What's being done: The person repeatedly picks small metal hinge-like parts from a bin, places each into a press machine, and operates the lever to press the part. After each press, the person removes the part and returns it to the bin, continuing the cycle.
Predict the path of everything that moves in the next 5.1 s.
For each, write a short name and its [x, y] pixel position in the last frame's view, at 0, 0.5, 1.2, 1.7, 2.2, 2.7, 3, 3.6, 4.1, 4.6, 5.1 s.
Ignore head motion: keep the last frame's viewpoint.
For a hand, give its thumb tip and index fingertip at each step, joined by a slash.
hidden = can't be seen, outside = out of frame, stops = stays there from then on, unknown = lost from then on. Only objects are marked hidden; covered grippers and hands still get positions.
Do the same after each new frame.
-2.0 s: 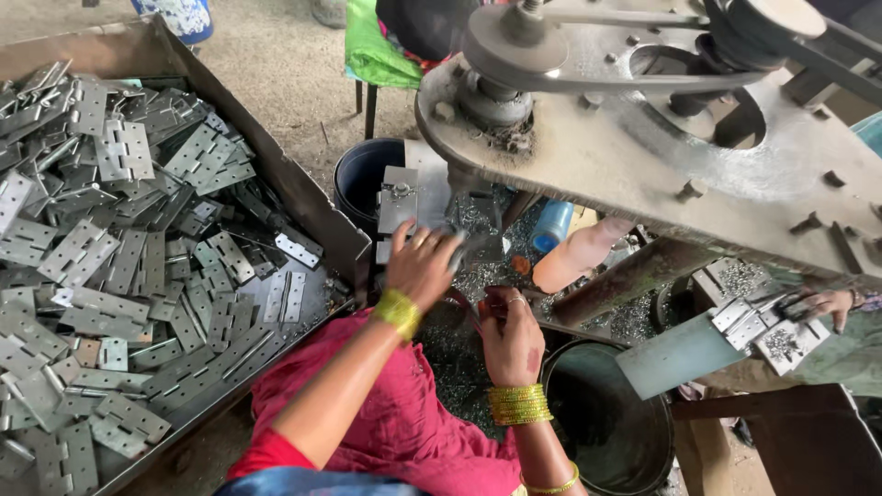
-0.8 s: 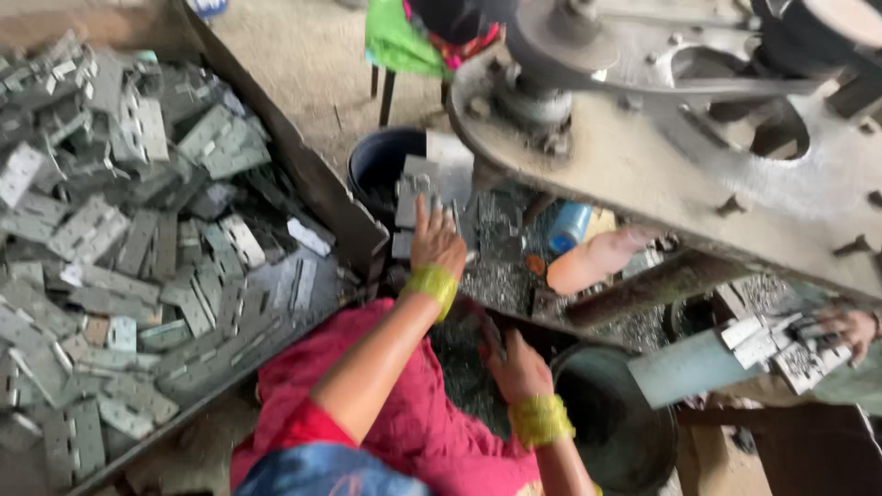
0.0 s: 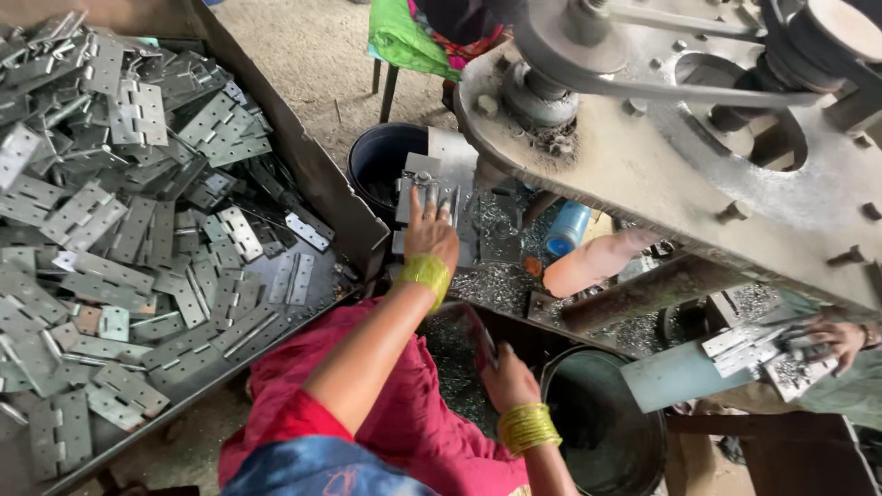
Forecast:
bent metal press lever with red handle: [474, 322] [477, 317] [478, 293] [483, 282] [475, 283] [471, 291] [471, 293] [476, 311] [473, 321] [469, 326] [466, 335]
steel butt hinge: [444, 200] [448, 188] [453, 180] [453, 180] [453, 180] [453, 180] [453, 180] [453, 180] [453, 180] [453, 180] hidden
steel butt hinge: hidden hidden hidden hidden [288, 295] [304, 286] [445, 240] [450, 223] [449, 210] [447, 194] [445, 183]
left hand: [448, 232]/[443, 225] [446, 226]/[446, 210] [286, 320]/[274, 296] [298, 292]/[267, 270] [284, 290]/[276, 277] [305, 288]/[305, 279] [426, 265]/[438, 245] [444, 252]/[438, 255] [451, 240]/[446, 228] [446, 232]/[445, 213] [450, 221]/[447, 203]
right hand: [484, 361]/[499, 354] [485, 360]/[500, 354] [516, 308]/[524, 300] [506, 285]/[519, 281] [490, 292]/[502, 285] [480, 307]/[489, 300] [484, 308]/[491, 303] [481, 341]/[499, 325] [485, 356]/[489, 354] [476, 370]/[491, 360] [473, 371]/[481, 370]

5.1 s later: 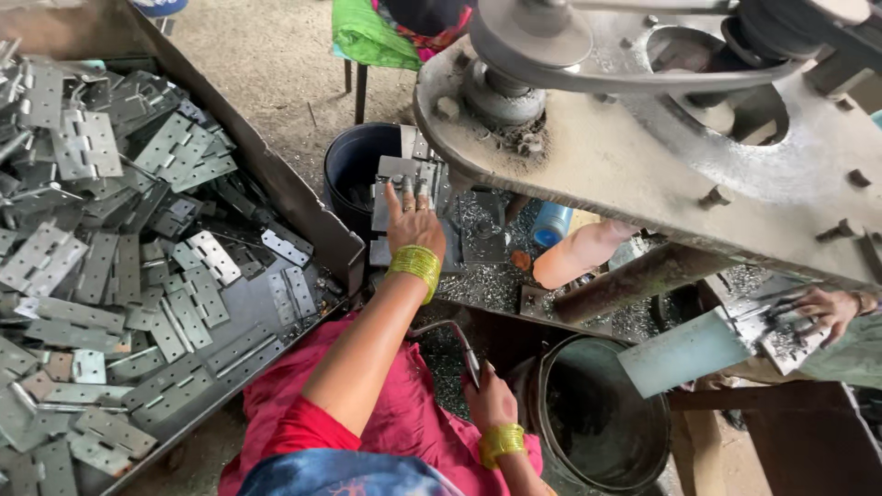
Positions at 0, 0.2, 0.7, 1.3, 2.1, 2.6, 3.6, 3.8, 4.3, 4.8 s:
bent metal press lever with red handle: [460, 335] [465, 330] [461, 310] [466, 312] [463, 335] [464, 324] [460, 333] [462, 326] [466, 327] [463, 294]
steel butt hinge: [423, 183] [422, 183] [448, 241] [438, 241] [428, 228] [427, 224] [427, 198] [422, 198] [420, 191] [432, 191]
left hand: [432, 222]/[427, 203] [428, 219]/[424, 196] [450, 248]/[454, 233] [450, 268]/[444, 243] [446, 252]/[424, 226] [441, 251]/[428, 232] [433, 230]/[424, 212] [427, 231]/[423, 214] [439, 240]/[435, 217] [278, 347]/[252, 317]
right hand: [470, 371]/[479, 368] [468, 365]/[486, 353] [476, 324]/[487, 305] [478, 328]/[482, 312] [469, 363]/[483, 355] [469, 364]/[482, 360] [467, 368]/[483, 357] [470, 365]/[485, 355] [474, 373]/[488, 365] [502, 297]/[512, 295]

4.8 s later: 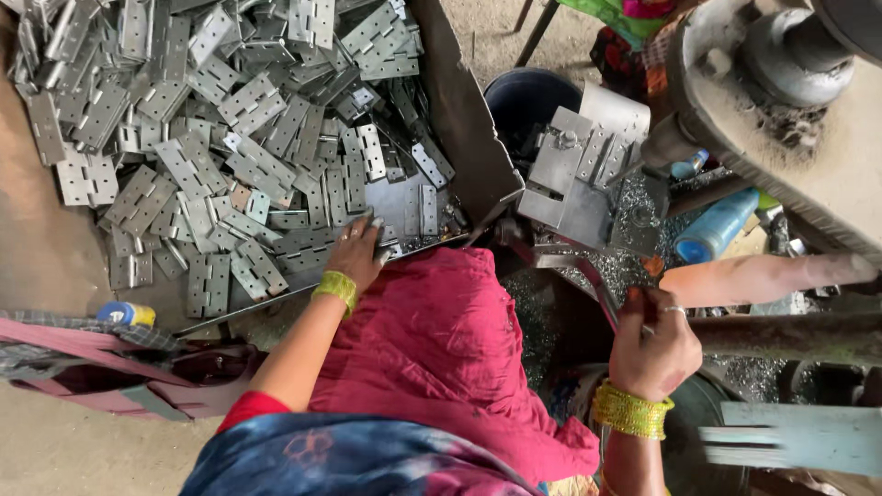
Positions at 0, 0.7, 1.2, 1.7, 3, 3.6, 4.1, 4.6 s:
bent metal press lever with red handle: [593, 273] [577, 279] [554, 270] [572, 294] [553, 287] [553, 312] [547, 313] [598, 293]
steel butt hinge: [375, 241] [541, 260] [601, 329] [591, 219] [583, 177] [591, 162] [595, 153] [591, 246]
left hand: [386, 253]/[375, 218] [518, 263]/[522, 248] [573, 307]/[583, 294] [566, 250]/[556, 220] [555, 214]/[547, 186] [561, 194]/[562, 174] [571, 179]/[571, 156] [544, 249]/[558, 236]
right hand: [634, 292]/[645, 294] [583, 306]/[594, 307] [587, 331]/[576, 326] [559, 329]/[580, 314] [537, 327]/[556, 335] [542, 341]/[562, 339] [534, 347]/[549, 346] [595, 303]/[632, 283]

